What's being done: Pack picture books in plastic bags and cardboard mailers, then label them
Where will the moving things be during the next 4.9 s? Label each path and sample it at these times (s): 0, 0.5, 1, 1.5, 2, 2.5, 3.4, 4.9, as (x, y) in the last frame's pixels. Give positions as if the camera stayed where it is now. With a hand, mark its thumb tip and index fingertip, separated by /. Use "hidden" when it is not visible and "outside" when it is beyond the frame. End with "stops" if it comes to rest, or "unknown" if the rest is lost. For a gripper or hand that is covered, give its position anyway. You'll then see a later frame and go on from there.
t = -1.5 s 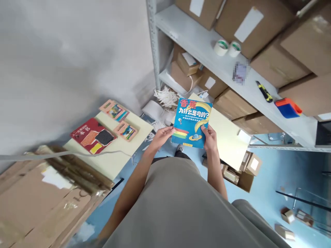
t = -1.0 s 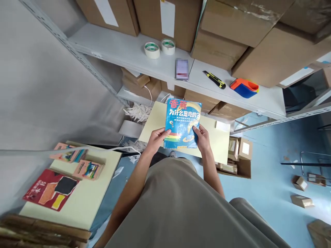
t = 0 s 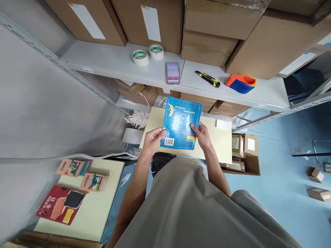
blue banana picture book: (181, 123) (183, 126) (179, 127) (172, 120) (170, 130) (173, 128) (178, 140) (176, 132)
left hand: (168, 130)/(169, 130) (186, 138)/(182, 130) (167, 129)/(165, 128) (184, 137)/(180, 127) (155, 140)/(160, 132) (156, 142)/(160, 132) (162, 143)/(163, 140) (162, 131)/(161, 136)
right hand: (191, 123)/(190, 122) (186, 128)/(185, 131) (196, 129)/(190, 126) (172, 140)/(171, 130) (190, 136)/(189, 123) (190, 138)/(190, 129) (194, 137)/(196, 133) (191, 131)/(195, 138)

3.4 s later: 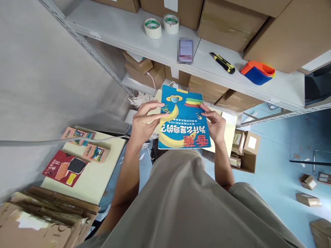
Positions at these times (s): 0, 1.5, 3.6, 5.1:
blue banana picture book: (183, 118) (182, 113) (168, 107) hidden
white translucent wrapping sheet: hidden (140, 117) (140, 117) (159, 122)
left hand: (166, 118)/(167, 116) (167, 109)/(165, 115) (145, 122)/(146, 122) (159, 127)/(161, 126)
right hand: (200, 117)/(202, 115) (198, 112)/(199, 122) (160, 106)/(162, 105) (167, 123)/(168, 122)

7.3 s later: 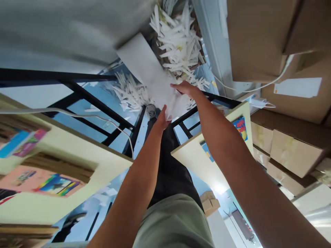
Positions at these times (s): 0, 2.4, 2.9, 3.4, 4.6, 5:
white translucent wrapping sheet: (164, 91) (199, 124) outside outside (230, 172) (230, 170)
left hand: (166, 103)/(170, 108) (166, 112)/(168, 114) outside/(243, 230) (235, 226)/(228, 215) (215, 159)/(219, 145) (211, 158)/(218, 144)
right hand: (171, 86)/(175, 91) (206, 101)/(225, 109) unknown

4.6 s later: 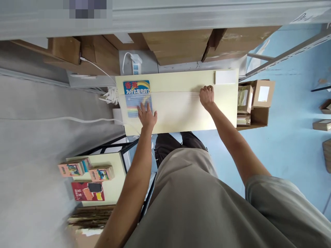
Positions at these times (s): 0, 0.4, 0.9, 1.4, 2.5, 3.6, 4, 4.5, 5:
blue banana picture book: (138, 99) (138, 99) (138, 99) (136, 100) (182, 104) (180, 103) (175, 99) (182, 104) (184, 103)
white translucent wrapping sheet: (168, 108) (168, 107) (160, 105) (157, 103) (157, 103) (157, 103) (157, 103) (162, 105) (163, 103)
left hand: (156, 113)/(148, 104) (161, 114)/(152, 104) (140, 107)/(142, 100) (133, 85)/(125, 86) (173, 87)/(171, 93) (174, 101)/(175, 94) (174, 101)/(176, 94) (177, 106)/(173, 107) (174, 104)/(172, 105)
right hand: (203, 93)/(201, 92) (192, 108)/(191, 108) (149, 113)/(154, 119) (147, 113)/(152, 120) (193, 101)/(185, 108) (190, 101)/(192, 100) (177, 97)/(179, 97) (208, 105)/(212, 106) (202, 105)/(201, 108)

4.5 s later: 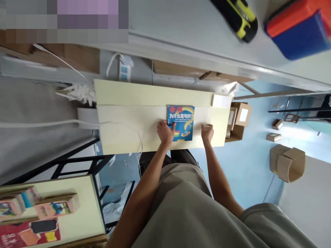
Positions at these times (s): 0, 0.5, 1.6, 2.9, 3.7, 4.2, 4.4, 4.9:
blue banana picture book: (180, 123) (180, 123) (179, 122) (152, 123) stops
white translucent wrapping sheet: (155, 121) (162, 124) (168, 121) (148, 124) stops
yellow and black utility knife: (237, 14) (237, 14) (237, 14) (237, 14) (237, 14) outside (218, 31) (171, 133)
left hand: (173, 124)/(168, 124) (170, 122)/(168, 123) (189, 134)/(187, 122) unknown
right hand: (203, 125)/(206, 125) (201, 129)/(199, 131) (186, 115)/(189, 119) (149, 111)/(146, 102) (198, 94)/(193, 90) (224, 17)/outside (224, 54)/(219, 34) (171, 139)/(173, 131)

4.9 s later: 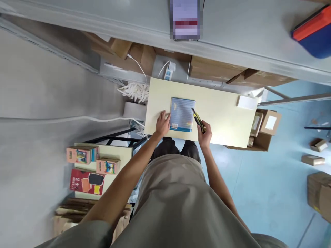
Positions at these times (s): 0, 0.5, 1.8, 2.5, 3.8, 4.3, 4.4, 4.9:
blue banana picture book: (182, 114) (182, 114) (182, 114) (182, 114) (182, 114) (185, 114) (188, 116) (199, 117)
white translucent wrapping sheet: (181, 112) (178, 112) (180, 112) (181, 113) (189, 116) (187, 112) (190, 114) (201, 116)
yellow and black utility knife: (199, 121) (174, 109) (172, 115) (171, 136) (255, 21) stops
left hand: (168, 123)/(170, 114) (166, 113)/(171, 103) (164, 111)/(171, 102) (165, 113)/(170, 101) (194, 101)/(191, 81) (184, 121)/(178, 111) (187, 122)/(180, 113) (195, 116)/(188, 113)
right hand: (199, 124)/(200, 120) (173, 115)/(176, 109) (174, 121)/(172, 116) (173, 141)/(172, 136) (244, 57)/(243, 45) (193, 119)/(194, 116) (195, 120)/(196, 119) (202, 117)/(204, 117)

